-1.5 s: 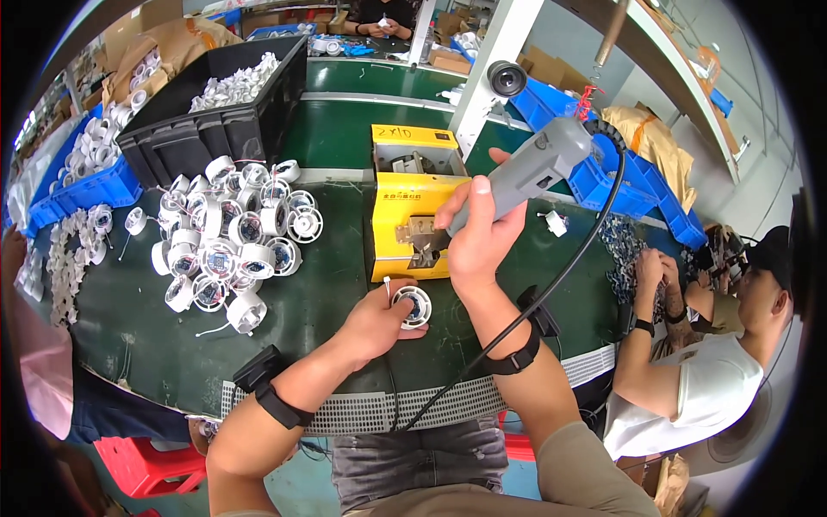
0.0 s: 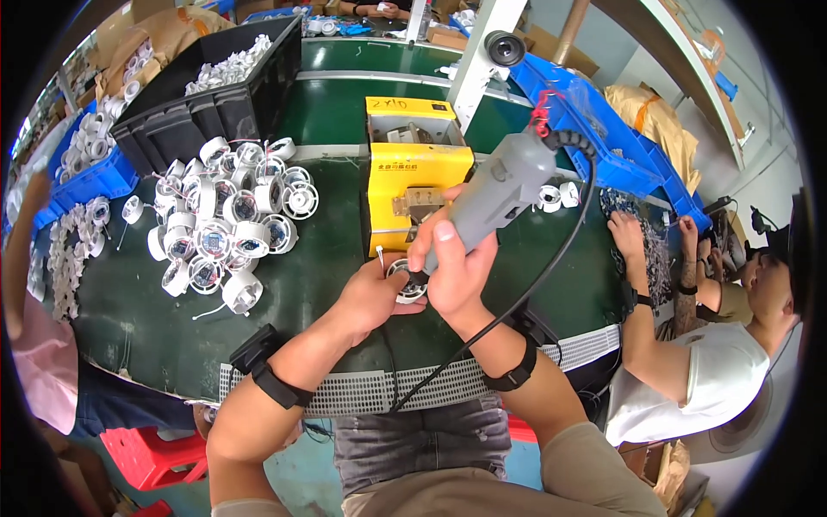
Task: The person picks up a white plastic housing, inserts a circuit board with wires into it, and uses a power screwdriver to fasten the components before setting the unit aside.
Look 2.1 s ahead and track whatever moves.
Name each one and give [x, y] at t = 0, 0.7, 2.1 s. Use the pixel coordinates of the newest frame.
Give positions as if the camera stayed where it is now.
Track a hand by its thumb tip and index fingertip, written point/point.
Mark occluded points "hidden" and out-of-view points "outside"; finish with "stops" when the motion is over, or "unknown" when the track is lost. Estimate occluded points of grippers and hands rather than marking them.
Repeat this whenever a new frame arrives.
gray power screwdriver: [494, 194] [367, 196] [367, 196]
round white plastic housing with circuit board: [407, 280] [539, 199] [539, 199]
left hand: [407, 271]/[419, 265] [244, 206]/[218, 178] [384, 275]/[399, 236]
right hand: [445, 219]/[445, 194] [556, 181]/[587, 183] [424, 266]/[422, 276]

